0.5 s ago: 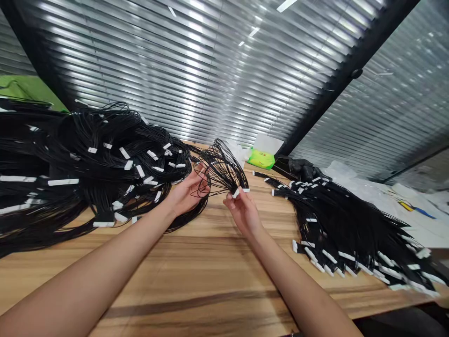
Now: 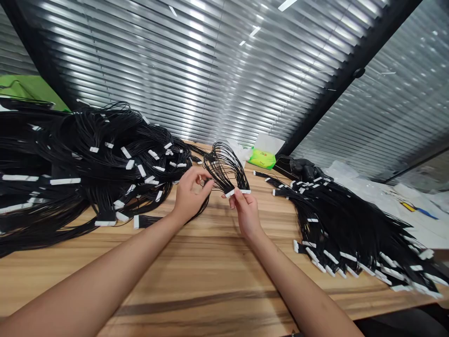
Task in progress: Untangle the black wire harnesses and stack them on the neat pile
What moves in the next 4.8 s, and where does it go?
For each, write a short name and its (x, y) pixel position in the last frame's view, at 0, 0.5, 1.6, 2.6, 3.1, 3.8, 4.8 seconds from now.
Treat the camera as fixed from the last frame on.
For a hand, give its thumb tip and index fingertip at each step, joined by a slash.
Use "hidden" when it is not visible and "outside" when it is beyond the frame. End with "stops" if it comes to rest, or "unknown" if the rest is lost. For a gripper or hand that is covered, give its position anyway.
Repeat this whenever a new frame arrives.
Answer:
black wire harness with white connectors: (224, 170) (226, 169) (228, 168) (213, 177) (219, 175) (214, 177) (210, 181)
left hand: (208, 180)/(208, 178) (215, 184)/(215, 188) (206, 177)/(209, 181) (210, 177)/(208, 174) (203, 169)/(212, 177) (207, 178)/(207, 174) unknown
right hand: (236, 188)/(231, 198) (236, 188)/(231, 198) (243, 182)/(239, 191) (230, 200)/(227, 210) (235, 195)/(233, 208) (233, 194)/(233, 205) (226, 194)/(222, 204)

